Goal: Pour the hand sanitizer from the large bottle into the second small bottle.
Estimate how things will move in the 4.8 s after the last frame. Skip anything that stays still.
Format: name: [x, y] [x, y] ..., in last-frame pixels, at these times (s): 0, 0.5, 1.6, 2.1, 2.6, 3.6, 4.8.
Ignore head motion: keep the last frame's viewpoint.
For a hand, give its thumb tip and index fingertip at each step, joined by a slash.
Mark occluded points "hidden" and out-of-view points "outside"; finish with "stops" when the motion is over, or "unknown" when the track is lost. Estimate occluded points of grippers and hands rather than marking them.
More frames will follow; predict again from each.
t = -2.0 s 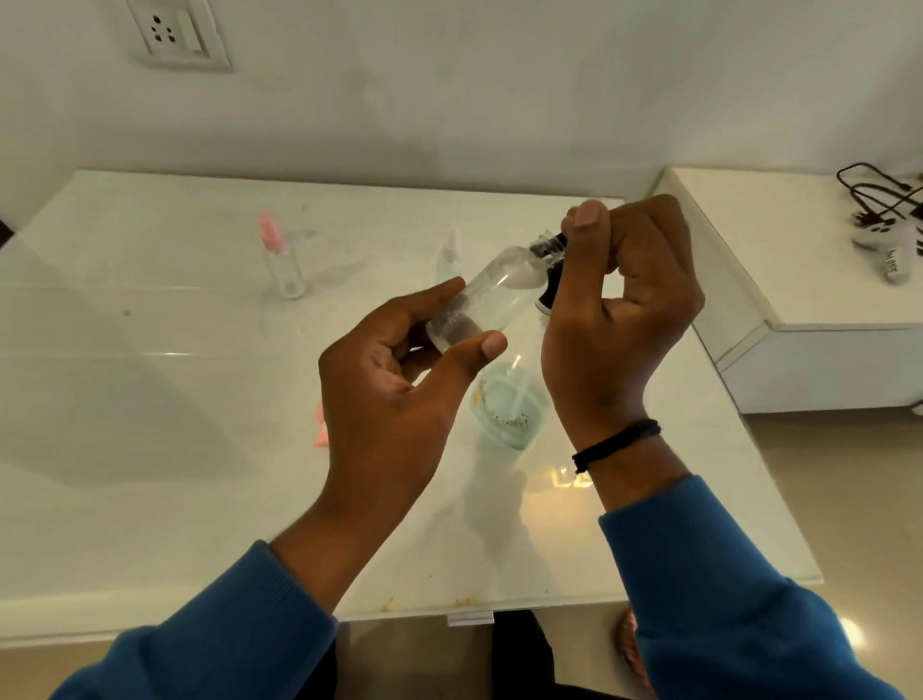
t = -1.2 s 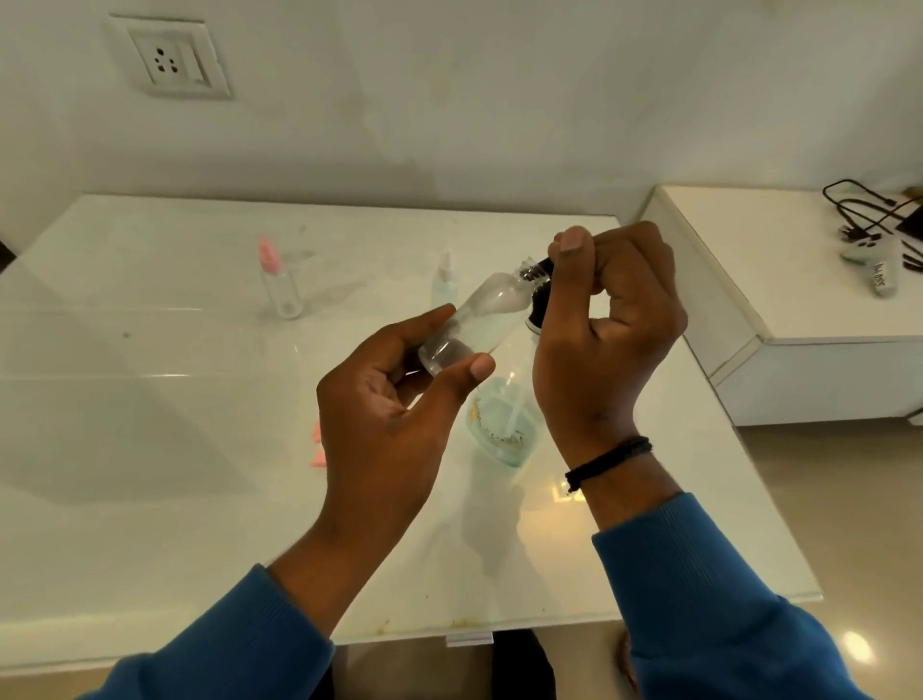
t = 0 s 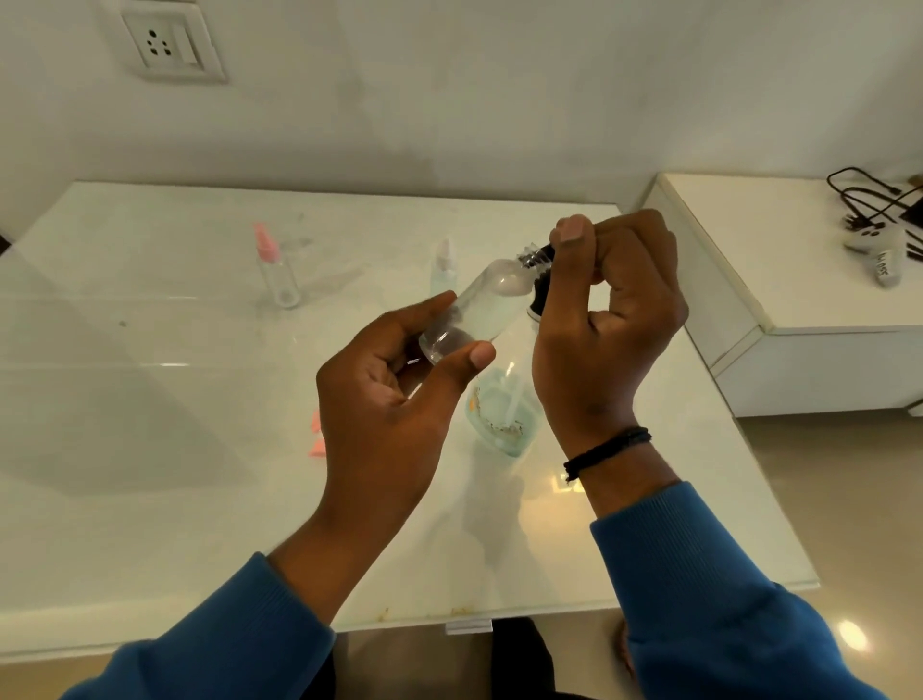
small clear plastic bottle: [479, 310] [476, 307] [478, 310] [479, 308] [480, 309] [457, 302] [405, 283]
left hand: [481, 343]/[450, 295] [479, 344]/[452, 294] [482, 344]/[451, 296] [483, 347]/[454, 299] [486, 343]/[454, 293] [460, 341]/[435, 287] [437, 317]/[398, 270]
right hand: [588, 221]/[566, 277] [591, 215]/[568, 275] [586, 222]/[561, 273] [593, 216]/[567, 269] [586, 223]/[559, 272] [595, 198]/[577, 255] [379, 200]/[428, 232]

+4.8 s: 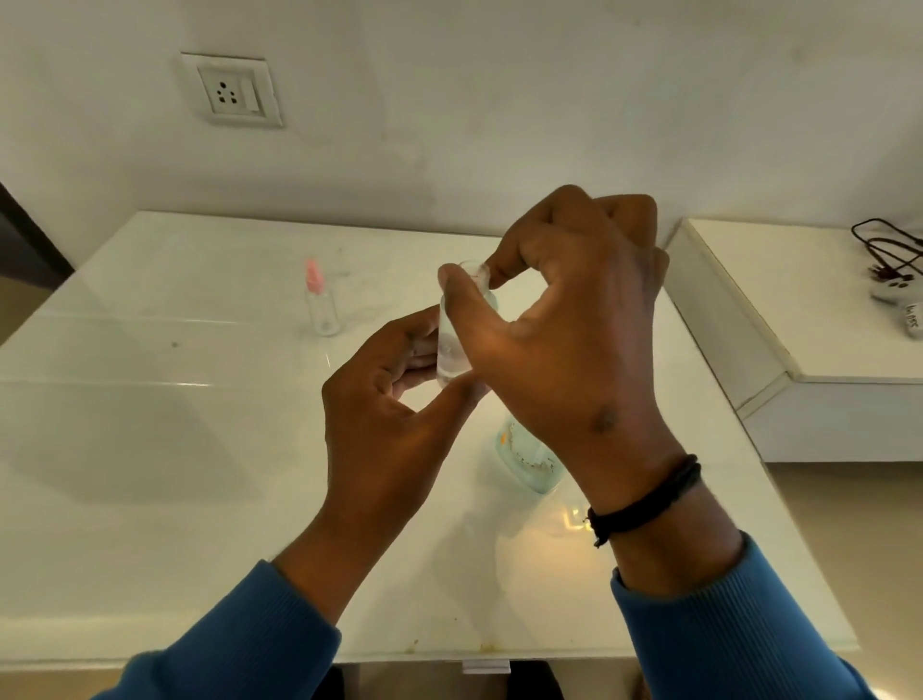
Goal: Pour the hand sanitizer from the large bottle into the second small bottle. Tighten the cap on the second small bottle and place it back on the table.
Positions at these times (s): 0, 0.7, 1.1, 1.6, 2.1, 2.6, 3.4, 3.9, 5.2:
small clear plastic bottle: [461, 329] [349, 313] [336, 337] [346, 349] [321, 329] [249, 87] hidden hidden hidden
pink pump cap with tube: [357, 462] [357, 462] [357, 462] [358, 462] [398, 351] outside hidden hidden hidden
left hand: [489, 362]/[451, 314] [385, 320]/[345, 304] [367, 360]/[340, 343] [375, 374]/[349, 356] [354, 353]/[316, 309] [329, 162]/outside unknown
right hand: [448, 257]/[487, 285] [395, 317]/[394, 319] [388, 441]/[354, 415] [378, 450]/[360, 430] [403, 355]/[399, 342] outside unknown

